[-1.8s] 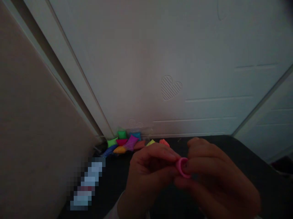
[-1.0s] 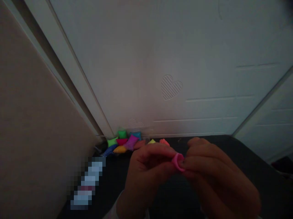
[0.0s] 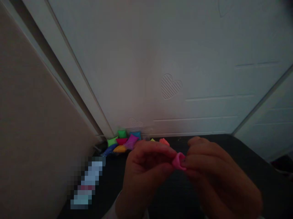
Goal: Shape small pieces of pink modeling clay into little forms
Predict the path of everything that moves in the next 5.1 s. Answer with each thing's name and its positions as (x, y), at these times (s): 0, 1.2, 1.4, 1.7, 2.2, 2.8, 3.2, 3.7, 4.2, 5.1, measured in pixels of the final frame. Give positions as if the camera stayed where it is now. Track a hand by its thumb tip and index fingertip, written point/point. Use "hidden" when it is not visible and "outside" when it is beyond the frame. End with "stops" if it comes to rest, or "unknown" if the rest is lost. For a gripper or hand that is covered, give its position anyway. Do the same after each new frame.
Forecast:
hollow pink clay cone: (179, 161) (181, 164) (179, 163) (176, 160) (177, 159) (174, 157) (175, 155) (172, 155) (174, 157) (172, 152)
left hand: (174, 170)/(165, 152) (180, 165)/(177, 161) (178, 165)/(176, 160) (175, 161)/(172, 155) (172, 158)/(170, 153) (172, 158)/(168, 151) (171, 162)/(168, 151) (169, 153)/(167, 148) (173, 158)/(171, 151) (170, 149)/(165, 145)
right hand: (184, 168)/(179, 168) (180, 165)/(179, 169) (179, 165)/(178, 168) (179, 165)/(176, 165) (176, 164)/(179, 167) (174, 164)/(179, 166) (176, 163)/(176, 163) (174, 160)/(172, 156) (177, 160)/(174, 161) (176, 157)/(171, 155)

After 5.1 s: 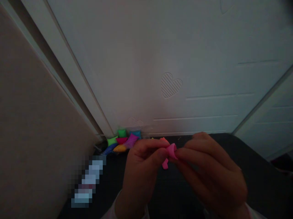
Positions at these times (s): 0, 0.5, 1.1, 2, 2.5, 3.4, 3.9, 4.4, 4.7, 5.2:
left hand: (170, 148)/(165, 144) (166, 146)/(165, 143) (171, 154)/(171, 148) (163, 143)/(164, 142) (170, 144)/(173, 146) (171, 150)/(173, 149) (171, 152)/(173, 150) (167, 149)/(169, 147) (168, 143)/(170, 150) (171, 149)/(171, 147)
right hand: (176, 156)/(171, 154) (177, 155)/(173, 154) (178, 159)/(176, 160) (178, 160)/(177, 154) (178, 158)/(173, 156) (175, 161)/(176, 160) (178, 164)/(179, 158) unknown

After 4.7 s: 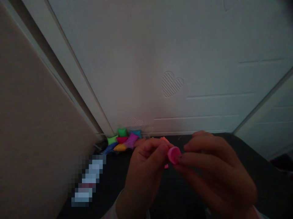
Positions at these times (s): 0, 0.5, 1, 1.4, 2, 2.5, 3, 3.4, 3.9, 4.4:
hollow pink clay cone: (174, 155) (176, 153) (177, 154) (177, 153) (176, 151) (177, 151) (175, 150) (176, 152) (179, 151) (179, 151)
left hand: (170, 143)/(171, 149) (173, 149)/(173, 147) (172, 149)/(174, 148) (170, 147)/(173, 147) (177, 151)/(176, 146) (179, 152)/(178, 148) (179, 155)/(178, 148) (182, 156)/(179, 149) (183, 157)/(182, 147) (180, 155)/(180, 146)
right hand: (180, 162)/(178, 160) (183, 166)/(179, 158) (182, 158)/(178, 158) (181, 160)/(179, 157) (179, 160)/(176, 155) (181, 161)/(177, 157) (181, 159)/(178, 159) (182, 158)/(178, 159) (186, 157)/(181, 156) (180, 157)/(179, 156)

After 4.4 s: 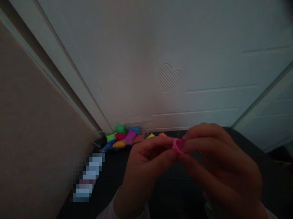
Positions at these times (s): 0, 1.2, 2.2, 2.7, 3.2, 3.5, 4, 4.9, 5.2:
hollow pink clay cone: (178, 147) (168, 141) (172, 141) (174, 139) (174, 142) (175, 140) (174, 141) stops
left hand: (179, 152)/(179, 142) (162, 136)/(172, 146) (166, 141)/(179, 153) (169, 151)/(171, 137) (163, 149)/(171, 143) (166, 149)/(166, 138) (166, 148)/(170, 142) (166, 141)/(174, 145) (164, 139)/(174, 147)
right hand: (179, 154)/(177, 152) (192, 148)/(190, 137) (174, 151)/(172, 146) (175, 147)/(174, 144) (173, 150)/(173, 146) (176, 149)/(175, 144) (174, 151)/(174, 145) (174, 147)/(172, 143) (174, 147)/(172, 142)

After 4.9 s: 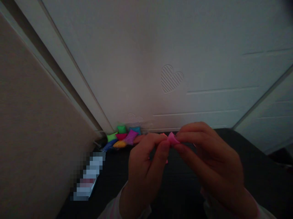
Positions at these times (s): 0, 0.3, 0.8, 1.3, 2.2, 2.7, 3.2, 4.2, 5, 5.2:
hollow pink clay cone: (173, 139) (173, 139) (173, 138) (174, 140) (173, 138) (166, 136) (163, 132) (159, 140) (162, 142) (144, 147)
left hand: (166, 141)/(174, 144) (164, 138)/(174, 147) (165, 137)/(173, 152) (166, 139)/(175, 155) (170, 143)/(178, 139) (162, 140)/(171, 143) (159, 134)/(170, 149) (156, 135)/(154, 133) (134, 123)/(154, 123) (135, 129)/(152, 122)
right hand: (174, 146)/(172, 142) (174, 146)/(172, 142) (175, 145)/(173, 141) (176, 147)/(172, 142) (176, 145)/(172, 140) (180, 148)/(179, 131) (180, 147)/(176, 133) (173, 133)/(169, 144) (163, 144)/(161, 144) (149, 147)/(145, 147)

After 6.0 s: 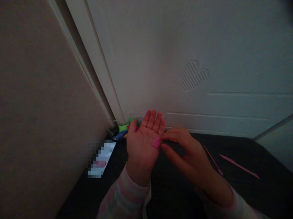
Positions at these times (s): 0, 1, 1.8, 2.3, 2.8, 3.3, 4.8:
hollow pink clay cone: (157, 143) (198, 135) (189, 142) (191, 143) (191, 133) (191, 131) (194, 129)
left hand: (136, 119)/(148, 110) (199, 151)/(191, 118) (195, 150)/(201, 137) (197, 148)/(204, 137) (202, 139)/(195, 129) (192, 136)/(184, 122) (185, 136)/(196, 128)
right hand: (164, 146)/(159, 142) (199, 133)/(198, 130) (195, 142)/(187, 137) (193, 138)/(189, 144) (192, 138)/(194, 129) (192, 139)/(197, 134) (193, 135)/(195, 131)

